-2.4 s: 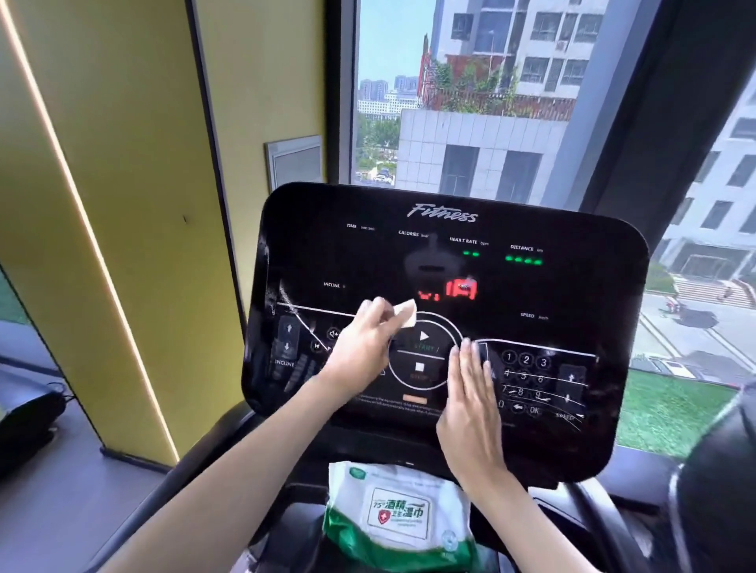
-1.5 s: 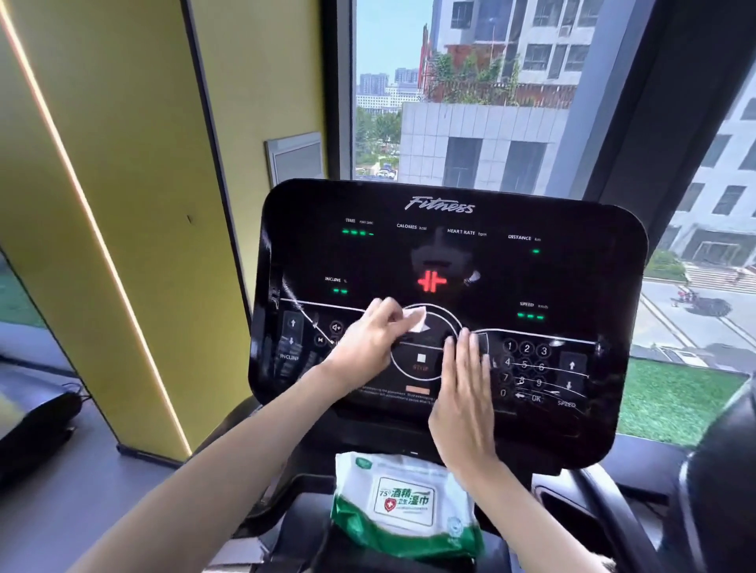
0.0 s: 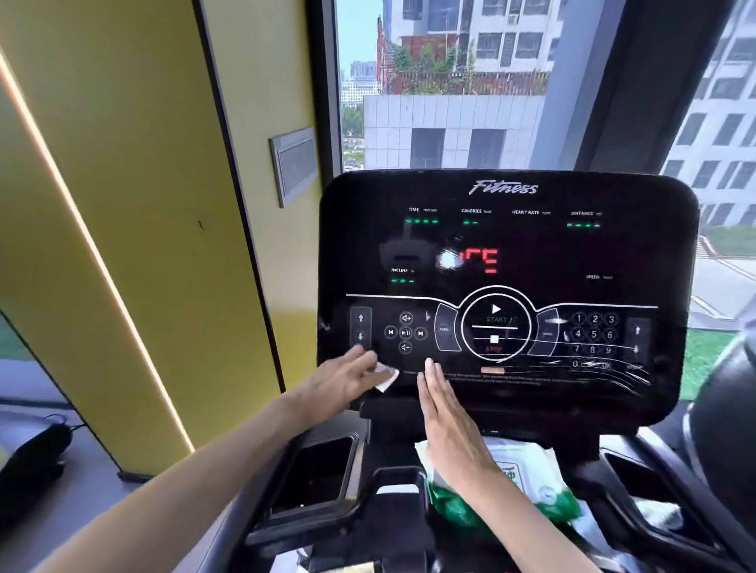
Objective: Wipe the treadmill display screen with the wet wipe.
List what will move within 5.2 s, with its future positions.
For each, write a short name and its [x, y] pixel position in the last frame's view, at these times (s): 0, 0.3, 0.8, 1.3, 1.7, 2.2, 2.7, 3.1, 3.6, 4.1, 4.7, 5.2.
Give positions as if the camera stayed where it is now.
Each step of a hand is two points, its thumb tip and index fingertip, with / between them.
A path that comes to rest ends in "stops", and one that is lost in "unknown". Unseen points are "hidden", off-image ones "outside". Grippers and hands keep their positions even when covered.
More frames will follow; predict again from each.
white wet wipe: [385, 377] [386, 363] [387, 315] [421, 334] [414, 288] [444, 360] [410, 321] [432, 376] [401, 351] [452, 358] [424, 352] [486, 362]
left hand: [341, 381]/[390, 364] [344, 375]/[389, 350] [382, 323]/[387, 325] [388, 345]/[416, 333] [388, 315]/[411, 294] [404, 356]/[444, 346] [386, 345]/[412, 325] [395, 378]/[424, 367] [392, 378]/[398, 365] [436, 380]/[446, 372] [416, 378]/[421, 366] [454, 378]/[471, 369]
right hand: [452, 443]/[429, 377] [457, 427]/[427, 377] [482, 444]/[447, 379] [484, 433]/[458, 378] [480, 438]/[457, 378] [476, 441]/[455, 377] [469, 428]/[453, 370] [468, 441]/[454, 377] [473, 423]/[455, 381] [483, 426]/[467, 383] [521, 419]/[499, 388] [514, 437]/[500, 391]

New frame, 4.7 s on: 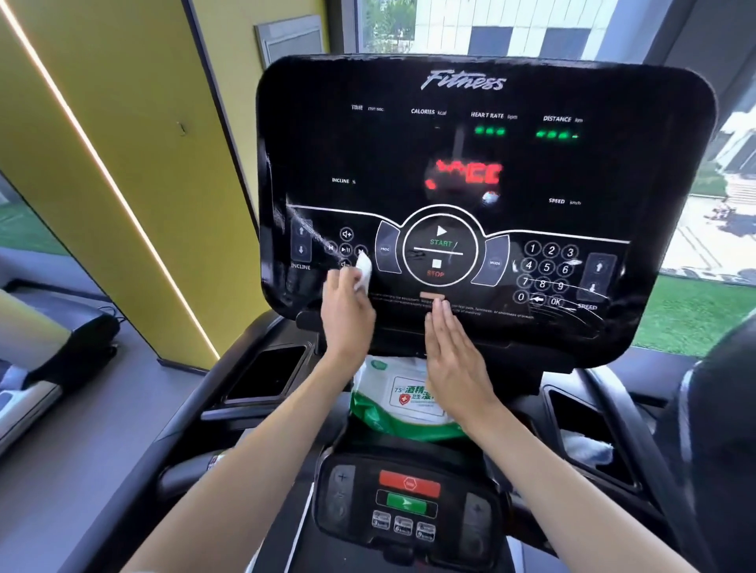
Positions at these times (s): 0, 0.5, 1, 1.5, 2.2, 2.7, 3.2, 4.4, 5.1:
white wet wipe: [363, 271] [425, 286] [375, 235] [427, 298] [446, 299] [432, 210] [463, 263] [452, 272] [489, 316]
left hand: [351, 295]/[358, 284] [390, 300]/[408, 292] [351, 269]/[377, 241] [385, 300]/[427, 288] [399, 294]/[444, 287] [392, 244]/[434, 213] [413, 267]/[463, 253] [411, 288]/[454, 270] [444, 315]/[491, 308]
right hand: [445, 344]/[437, 314] [444, 362]/[438, 317] [445, 362]/[441, 322] [445, 366]/[437, 325] [466, 358]/[451, 350] [464, 356]/[450, 347] [465, 358]/[452, 346] [488, 369]/[485, 317] [523, 368]/[528, 333]

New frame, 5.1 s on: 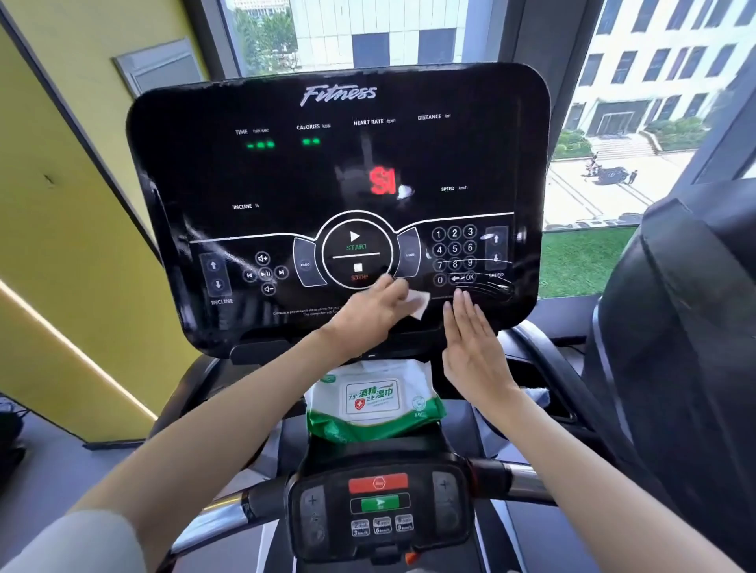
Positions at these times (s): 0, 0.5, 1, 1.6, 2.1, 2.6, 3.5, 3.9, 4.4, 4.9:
white wet wipe: [417, 304] [413, 252] [435, 298] [432, 234] [459, 264] [449, 220] [497, 205] [510, 275] [447, 309] [294, 312]
left hand: [377, 314]/[417, 296] [382, 269]/[411, 247] [423, 293]/[429, 292] [417, 249]/[426, 234] [420, 277]/[448, 258] [419, 254]/[446, 229] [452, 235]/[484, 213] [473, 276]/[501, 269] [417, 308]/[432, 308] [251, 314]/[288, 318]
right hand: [457, 343]/[455, 310] [459, 350]/[456, 310] [460, 350]/[456, 316] [476, 343]/[462, 304] [493, 364]/[485, 312] [486, 365]/[483, 314] [488, 363]/[483, 311] [485, 368]/[484, 318] [481, 352]/[473, 321] [354, 336]/[341, 312]

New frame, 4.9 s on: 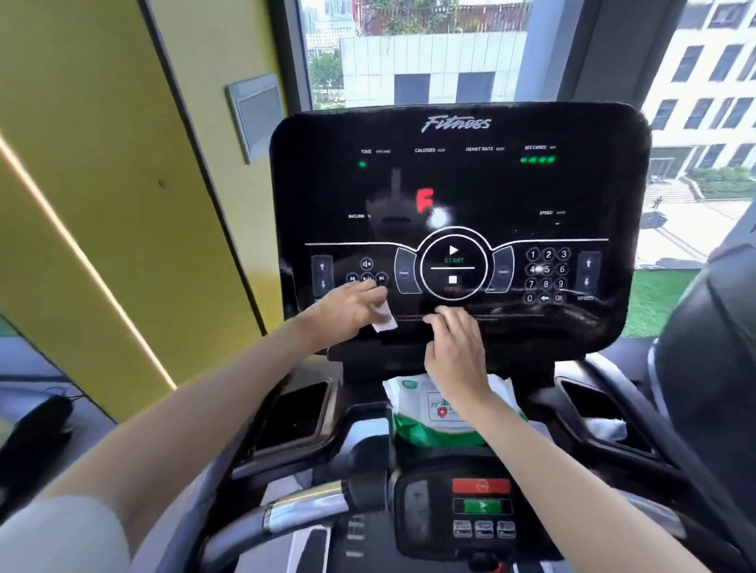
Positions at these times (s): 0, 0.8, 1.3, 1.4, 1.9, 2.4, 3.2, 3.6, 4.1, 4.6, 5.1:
white wet wipe: [384, 317] [326, 302] [334, 310] [334, 309] [315, 309] [327, 317] [309, 305] [308, 278] [319, 298] [308, 268] [355, 288]
left hand: [345, 315]/[378, 322] [312, 312]/[321, 285] [341, 299]/[335, 295] [331, 296]/[331, 296] [305, 293]/[309, 293] [316, 304]/[323, 320] [305, 309]/[300, 301] [288, 297]/[300, 288] [295, 318]/[318, 307] [287, 284]/[306, 274] [333, 288]/[347, 286]
right hand: [442, 344]/[431, 320] [340, 292]/[336, 292] [342, 295]/[338, 298] [345, 297]/[339, 299] [351, 291]/[343, 316] [347, 311]/[335, 304] [359, 327]/[337, 315] [366, 350]/[350, 334] [366, 361]/[352, 341] [369, 368]/[354, 347] [393, 347]/[381, 303]

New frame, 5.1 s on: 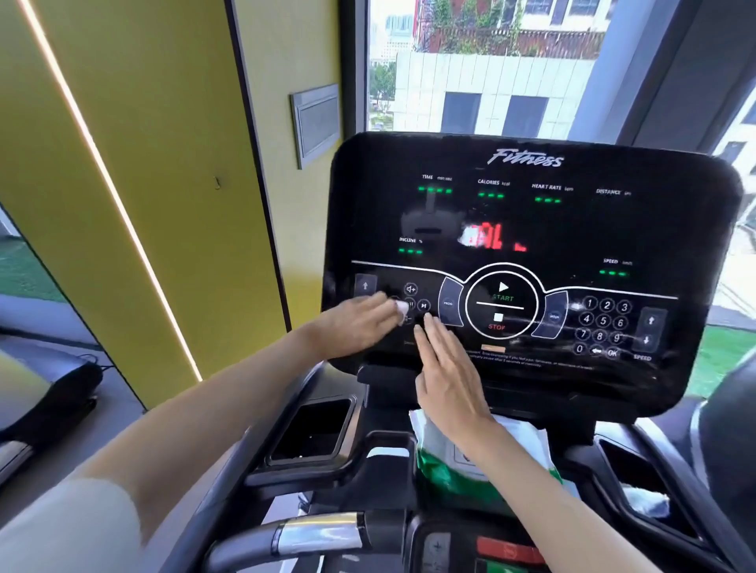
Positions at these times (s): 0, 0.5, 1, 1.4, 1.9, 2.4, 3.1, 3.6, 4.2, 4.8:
white wet wipe: [400, 311] [352, 209] [442, 216] [481, 234] [414, 182] [556, 219] [577, 222] [577, 219] [658, 212] [680, 296]
left hand: [378, 309]/[392, 308] [352, 225]/[362, 215] [423, 244]/[440, 218] [447, 246]/[477, 222] [413, 217]/[411, 176] [534, 242]/[550, 205] [535, 249]/[583, 215] [531, 235]/[582, 211] [604, 222]/[659, 204] [636, 299]/[683, 285]
right hand: [431, 377]/[424, 330] [491, 363]/[483, 308] [518, 314]/[526, 257] [545, 310]/[536, 257] [548, 310]/[534, 256] [615, 315]/[628, 253] [639, 317]/[662, 242] [646, 315]/[659, 242] [672, 325]/[689, 268] [709, 338]/[717, 286]

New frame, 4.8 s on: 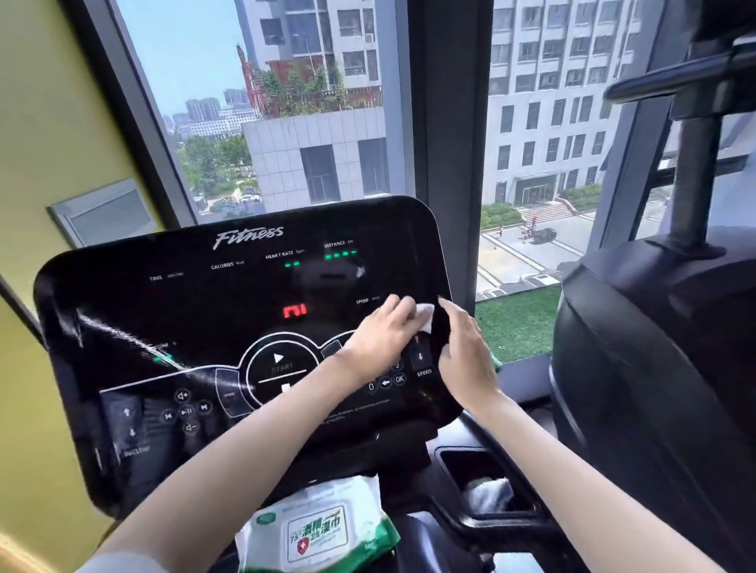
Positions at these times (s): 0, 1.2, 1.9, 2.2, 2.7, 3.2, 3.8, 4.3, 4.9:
white wet wipe: [424, 317] [401, 361] [354, 344] [366, 406] [308, 413] [266, 414] [208, 404] [200, 424] [209, 313]
left hand: [394, 330]/[423, 306] [372, 370]/[402, 358] [326, 363]/[351, 342] [333, 411]/[367, 394] [267, 416]/[310, 397] [232, 430]/[264, 401] [180, 440]/[207, 399] [183, 459]/[196, 415] [193, 343]/[202, 306]
right hand: [455, 345]/[444, 300] [426, 458]/[407, 429] [422, 459]/[405, 421] [398, 467]/[386, 434] [336, 472]/[320, 454] [317, 488]/[295, 473] [314, 484]/[292, 477] [313, 485]/[293, 478] [357, 472]/[338, 458]

